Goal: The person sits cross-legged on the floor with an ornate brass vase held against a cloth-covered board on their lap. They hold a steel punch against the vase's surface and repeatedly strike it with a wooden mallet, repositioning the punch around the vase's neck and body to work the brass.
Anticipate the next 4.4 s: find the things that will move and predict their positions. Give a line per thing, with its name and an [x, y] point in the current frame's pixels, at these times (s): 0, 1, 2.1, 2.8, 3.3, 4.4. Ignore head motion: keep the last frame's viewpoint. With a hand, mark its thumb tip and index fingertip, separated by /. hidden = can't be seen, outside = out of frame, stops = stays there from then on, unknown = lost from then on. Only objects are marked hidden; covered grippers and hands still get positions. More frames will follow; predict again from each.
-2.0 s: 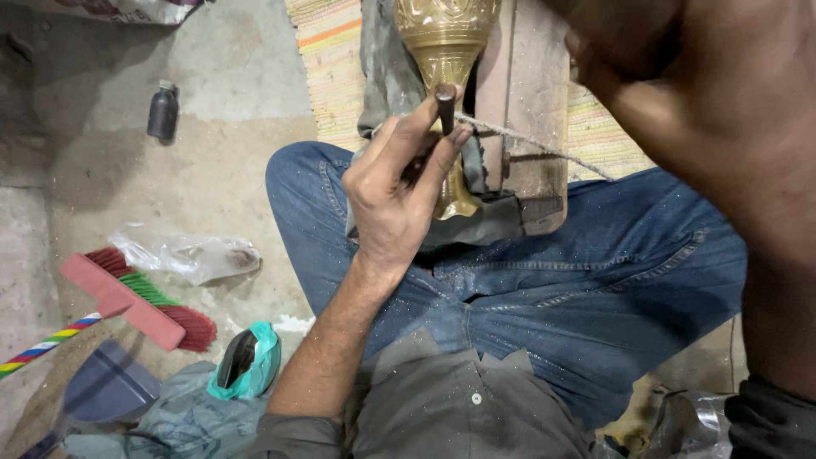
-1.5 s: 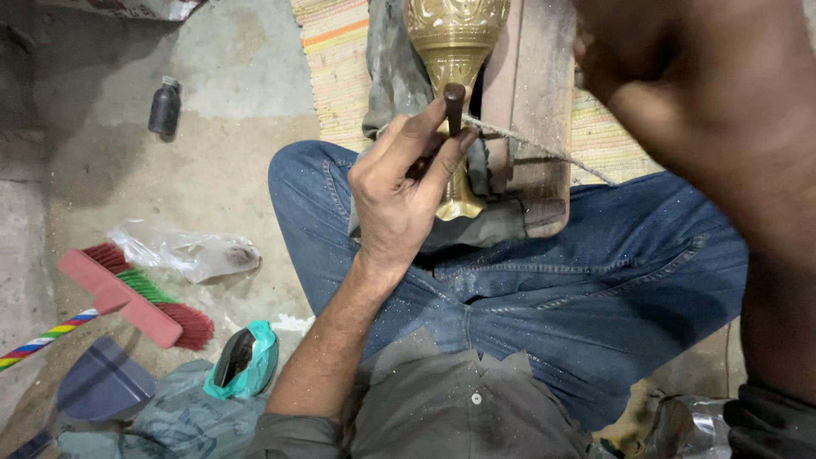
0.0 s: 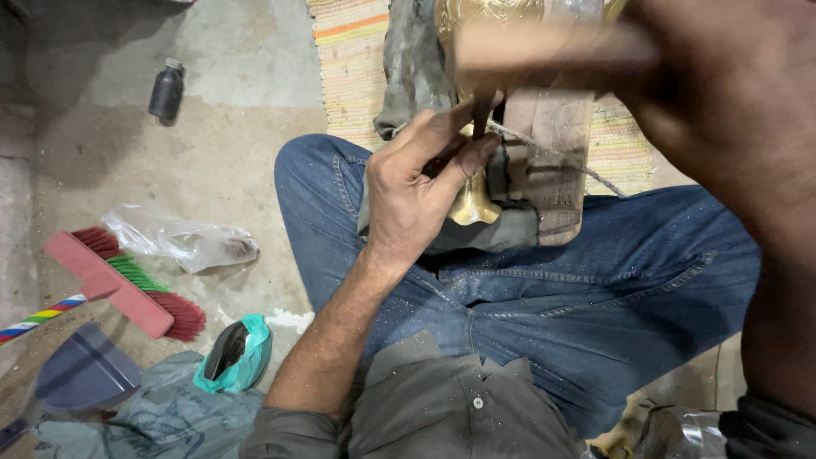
wooden mallet: [561, 55] [672, 12] [567, 56] outside outside [601, 51]
left hand: [490, 150]/[479, 111] [487, 152]/[476, 109] [495, 162]/[482, 132] [495, 160]/[479, 120] stops
right hand: [602, 74]/[634, 62] [621, 61]/[664, 60] [621, 62]/[631, 24] [629, 56]/[652, 37] [633, 49]/[661, 36] [632, 77]/[641, 48]

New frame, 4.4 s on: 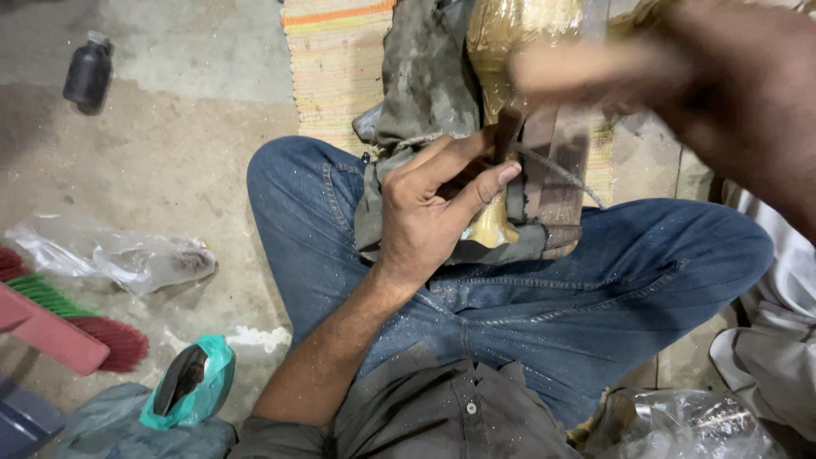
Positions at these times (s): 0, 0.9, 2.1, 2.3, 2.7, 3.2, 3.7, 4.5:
wooden mallet: [606, 74] [590, 92] [633, 55] [608, 81] [575, 113] [665, 82] [656, 104] [476, 275]
steel punch: [505, 135] [503, 143] [506, 143] [506, 146] [485, 158] [336, 58] [348, 68] [350, 55]
left hand: [510, 178]/[499, 137] [508, 178]/[499, 139] [507, 184]/[497, 141] [506, 188]/[496, 145] [485, 187]/[479, 164] [350, 50]/[340, 32] [362, 57]/[358, 45] [375, 10]/outside
right hand: [633, 102]/[644, 75] [652, 121]/[656, 82] [637, 112]/[629, 83] [633, 119]/[642, 83] [633, 125]/[647, 105] [612, 96]/[621, 106] [590, 117]/[616, 101] [492, 275]/[519, 257]

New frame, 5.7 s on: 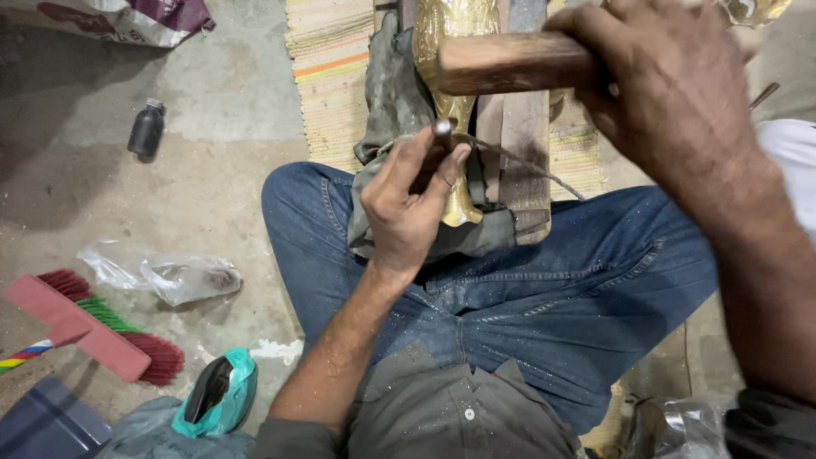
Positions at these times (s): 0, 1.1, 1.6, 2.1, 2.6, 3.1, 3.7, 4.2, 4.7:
wooden mallet: [523, 64] [497, 60] [508, 78] [499, 80] [498, 49] [493, 72] [486, 70] [484, 68] [488, 82]
left hand: [462, 156]/[444, 124] [458, 160]/[441, 129] [456, 154]/[431, 119] [456, 153]/[435, 132] [453, 153]/[436, 119] [450, 154]/[424, 116] [451, 157]/[431, 125] [449, 157]/[430, 127] [452, 159]/[436, 129]
right hand: [576, 77]/[572, 33] [573, 85]/[579, 49] [573, 67]/[570, 39] [576, 55]/[567, 32] [564, 69]/[577, 45] [585, 64]/[598, 58] [569, 75]/[583, 60] stops

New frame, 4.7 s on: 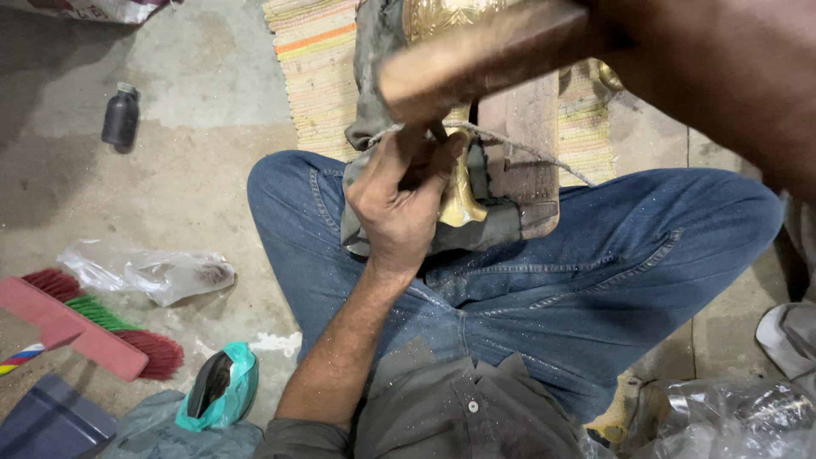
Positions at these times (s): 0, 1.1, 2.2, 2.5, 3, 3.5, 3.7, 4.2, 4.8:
wooden mallet: [491, 57] [499, 53] [494, 25] [501, 20] [515, 11] [501, 28] [502, 42] [608, 13] [593, 9]
steel punch: [437, 130] [436, 126] [435, 120] [430, 119] [432, 122] [435, 121] [436, 120] [441, 116] [447, 111]
right hand: [584, 41]/[599, 31] [593, 42]/[603, 19] [573, 39]/[584, 22] [578, 25]/[584, 32] [571, 43]/[592, 37] [568, 45]/[586, 26] [577, 57]/[590, 42] [575, 46]/[575, 13] [572, 48]/[570, 17]

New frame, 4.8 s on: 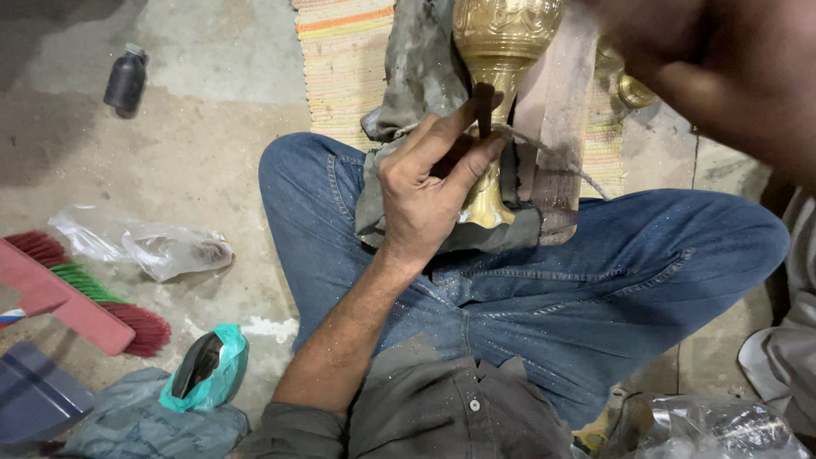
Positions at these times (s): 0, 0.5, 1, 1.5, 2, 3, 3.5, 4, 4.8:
wooden mallet: [644, 26] [650, 22] [581, 26] [676, 10] outside outside outside outside [564, 54]
right hand: [617, 62]/[619, 30] [645, 63]/[652, 59] [620, 46]/[631, 23] [624, 48]/[635, 30] [618, 40]/[656, 41] [621, 47]/[657, 39] [627, 26]/[639, 12] [593, 55]/outside [626, 71]/[631, 25]

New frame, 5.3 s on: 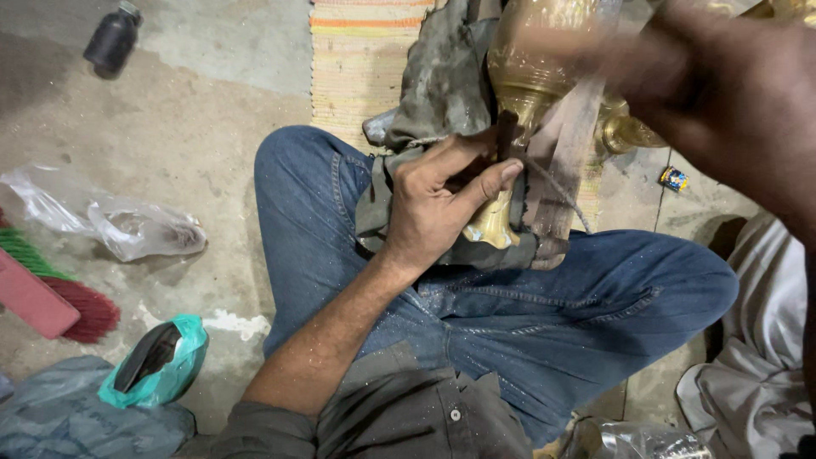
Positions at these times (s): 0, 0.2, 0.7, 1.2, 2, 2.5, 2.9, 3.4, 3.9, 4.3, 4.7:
wooden mallet: [606, 61] [592, 68] [655, 41] [573, 100] [632, 45] [640, 47] [614, 50] [658, 43] [646, 45] [646, 38] [576, 82]
left hand: [511, 176]/[504, 145] [513, 176]/[503, 150] [510, 177]/[503, 144] [512, 176]/[503, 149] [510, 178]/[505, 144] [509, 174]/[501, 144] [510, 176]/[504, 152] [509, 173]/[504, 140] [509, 175]/[503, 147] [509, 174]/[506, 140] [490, 159]/[489, 137]
right hand: [619, 99]/[642, 71] [619, 97]/[643, 55] [622, 108]/[644, 65] [634, 124]/[642, 84] [605, 103]/[625, 70] [610, 115]/[644, 103] [601, 104]/[625, 55] [617, 100]/[654, 92] [601, 103]/[630, 95] [613, 101]/[640, 90] [607, 103]/[638, 71]

